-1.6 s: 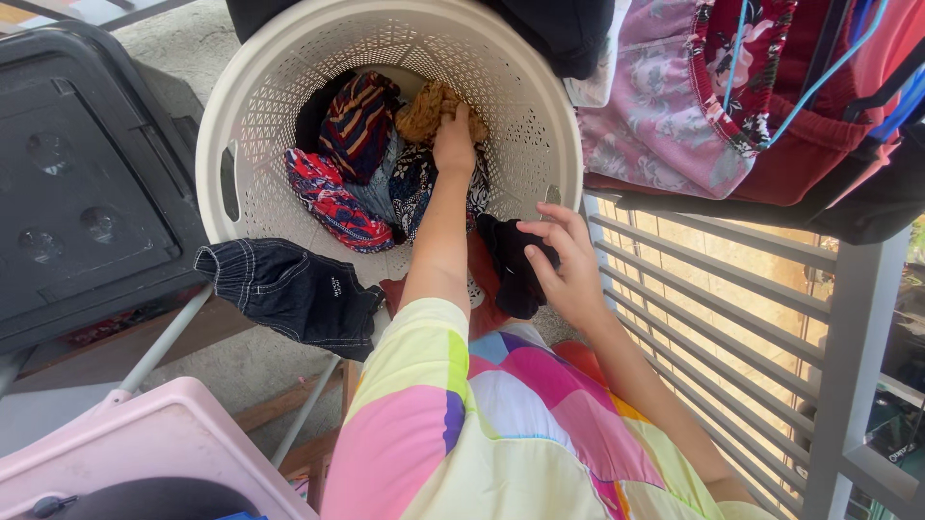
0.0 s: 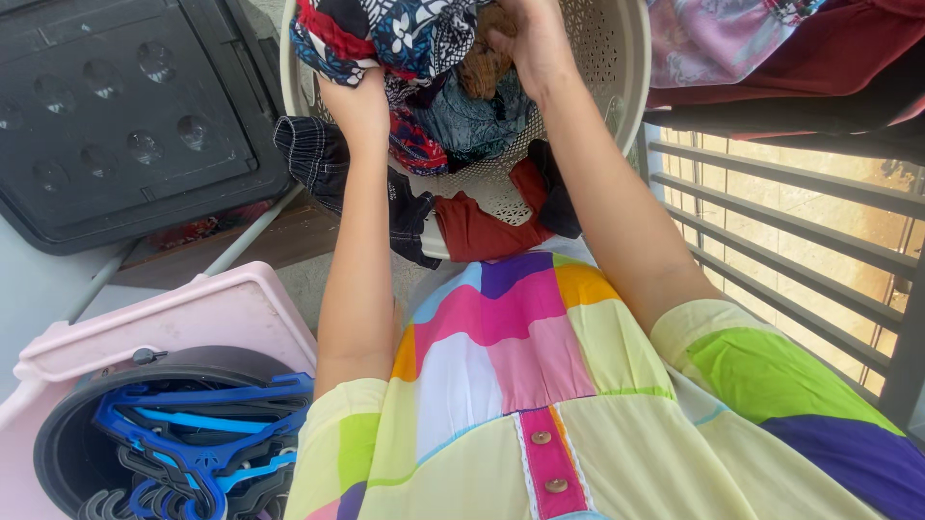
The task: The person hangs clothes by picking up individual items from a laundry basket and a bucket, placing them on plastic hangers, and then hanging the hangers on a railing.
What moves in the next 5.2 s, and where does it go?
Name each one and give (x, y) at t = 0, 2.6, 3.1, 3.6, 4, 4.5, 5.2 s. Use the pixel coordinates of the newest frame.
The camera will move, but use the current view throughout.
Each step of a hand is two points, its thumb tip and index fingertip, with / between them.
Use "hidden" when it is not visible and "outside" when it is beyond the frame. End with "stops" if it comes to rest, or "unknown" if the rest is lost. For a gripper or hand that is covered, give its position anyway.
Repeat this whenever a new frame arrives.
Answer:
green patterned shorts: (465, 121) outside outside (545, 495) outside outside outside
navy, white and red patterned garment: (387, 36) (442, 89) stops
left hand: (378, 62)/(347, 48) outside outside (509, 517)/(491, 505) outside outside outside

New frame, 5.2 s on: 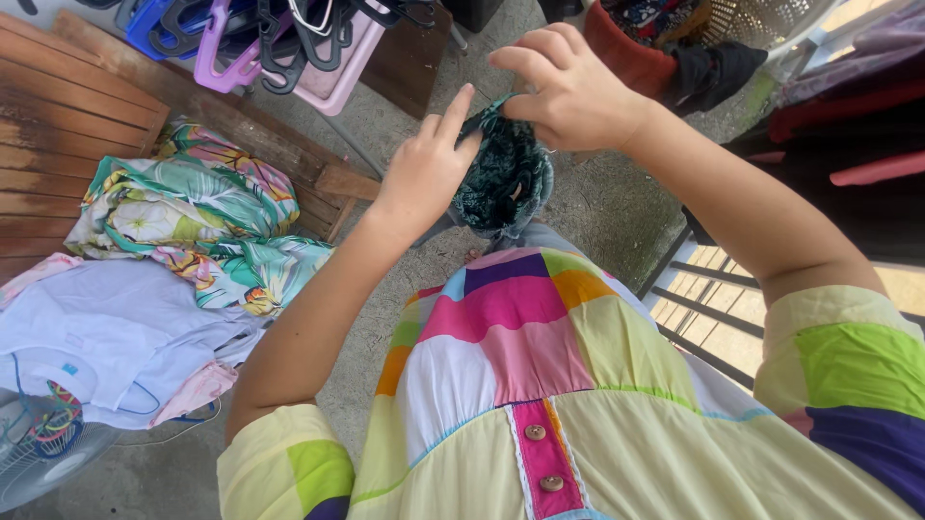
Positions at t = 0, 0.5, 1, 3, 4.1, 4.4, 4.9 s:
green patterned shorts: (502, 173) (401, 149) (399, 127) (761, 276) (829, 161) stops
blue plastic hanger: hidden outside outside (894, 303) outside outside hidden
dark purple shorts: hidden hidden hidden (645, 55) (645, 55) (645, 55) (610, 78)
left hand: (461, 166)/(462, 160) (391, 153)/(388, 136) (356, 115)/(339, 58) outside outside outside outside
right hand: (538, 123)/(516, 115) outside outside (887, 379)/(879, 343) unknown

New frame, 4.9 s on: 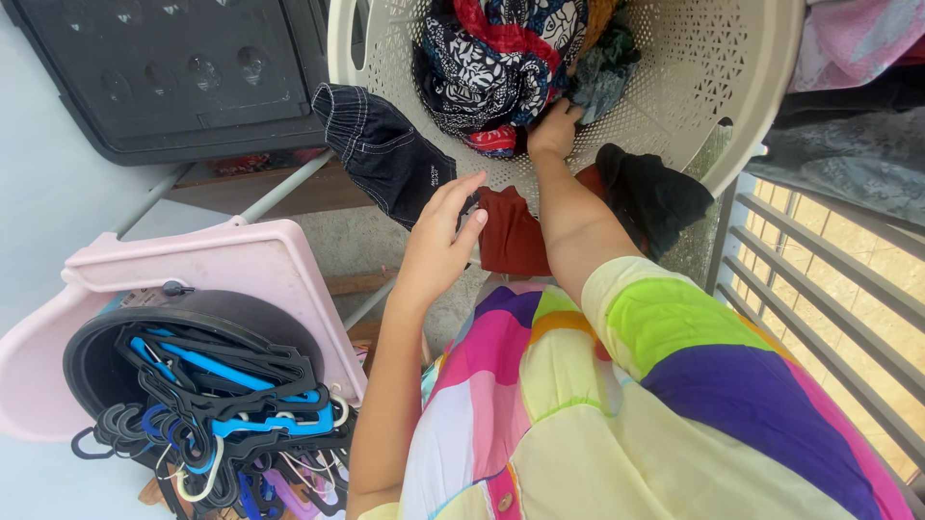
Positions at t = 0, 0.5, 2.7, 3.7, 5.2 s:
dark purple shorts: (535, 133) (542, 138) (493, 509) outside outside
left hand: (480, 214)/(480, 177) (489, 192)/(486, 157) outside/(422, 518) outside outside
right hand: (536, 124)/(555, 101) (549, 111)/(554, 108) (551, 347)/(540, 347) outside outside

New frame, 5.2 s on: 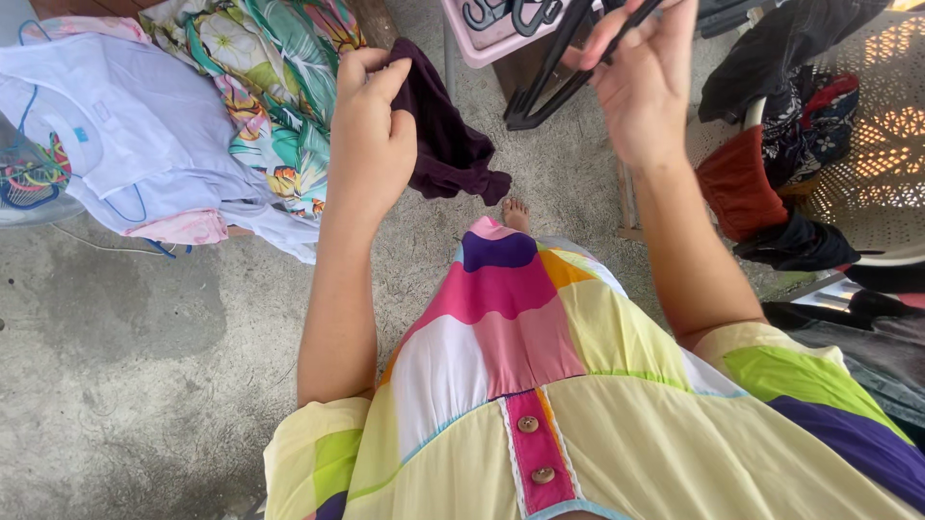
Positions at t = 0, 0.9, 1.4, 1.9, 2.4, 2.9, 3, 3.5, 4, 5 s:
dark purple shorts: (441, 137) (592, 208) (818, 306) outside outside outside outside (869, 424) outside outside
black plastic hanger: (571, 58) (654, 217) outside outside outside outside outside outside outside hidden
left hand: (393, 113)/(405, 65) (519, 138)/(535, 130) (822, 259)/(888, 247) outside outside outside outside outside outside (879, 98)/(863, 95)
right hand: (632, 30)/(634, 15) (730, 230)/(725, 216) outside outside outside outside outside outside outside (834, 177)/(855, 170)

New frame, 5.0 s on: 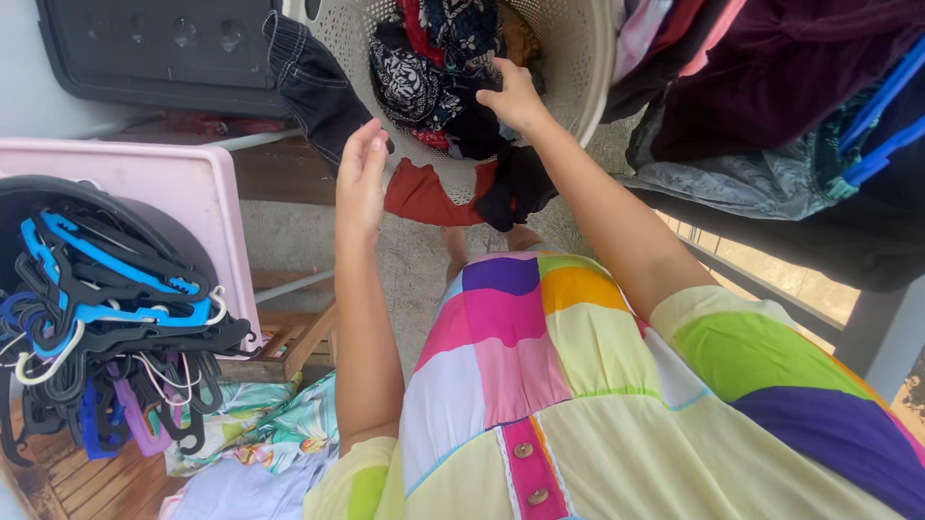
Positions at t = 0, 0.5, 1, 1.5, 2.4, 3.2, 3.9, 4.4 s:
navy strappy garment with white stitching: (477, 127) (470, 122) (382, 151) outside outside outside outside outside
left hand: (375, 138)/(376, 120) (388, 192)/(386, 170) (310, 150)/(339, 90) outside outside outside outside outside
right hand: (481, 94)/(490, 57) (469, 111)/(480, 109) (363, 274)/(357, 245) (213, 467)/(123, 396) outside outside outside outside

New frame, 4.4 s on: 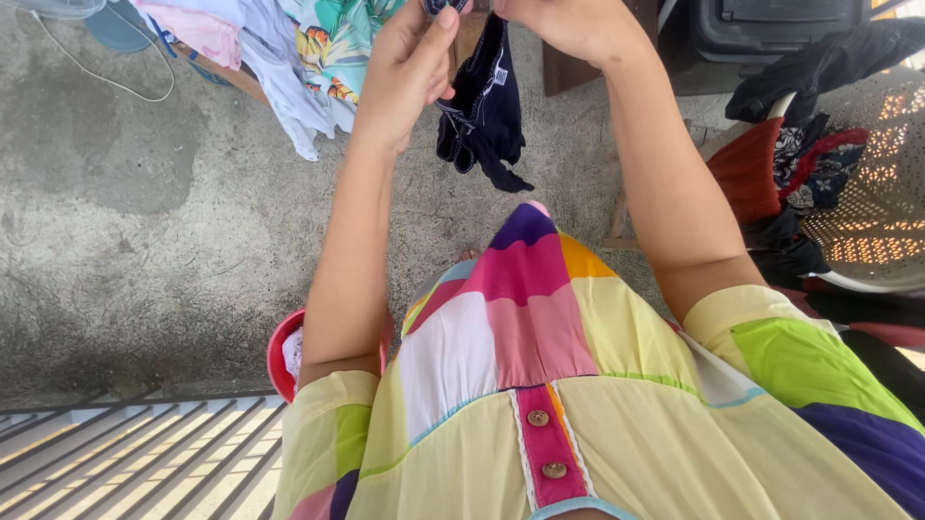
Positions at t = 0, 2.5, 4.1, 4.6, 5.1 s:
navy strappy garment with white stitching: (484, 116) (562, 63) (575, 113) (555, 157) (572, 154)
left hand: (451, 22)/(462, 30) (554, 66)/(559, 49) outside/(606, 13) (387, 51)/(418, 67) (409, 102)/(436, 86)
right hand: (491, 9)/outside outside (589, 78)/(591, 78) (609, 166)/(603, 161) (750, 74)/(723, 92)

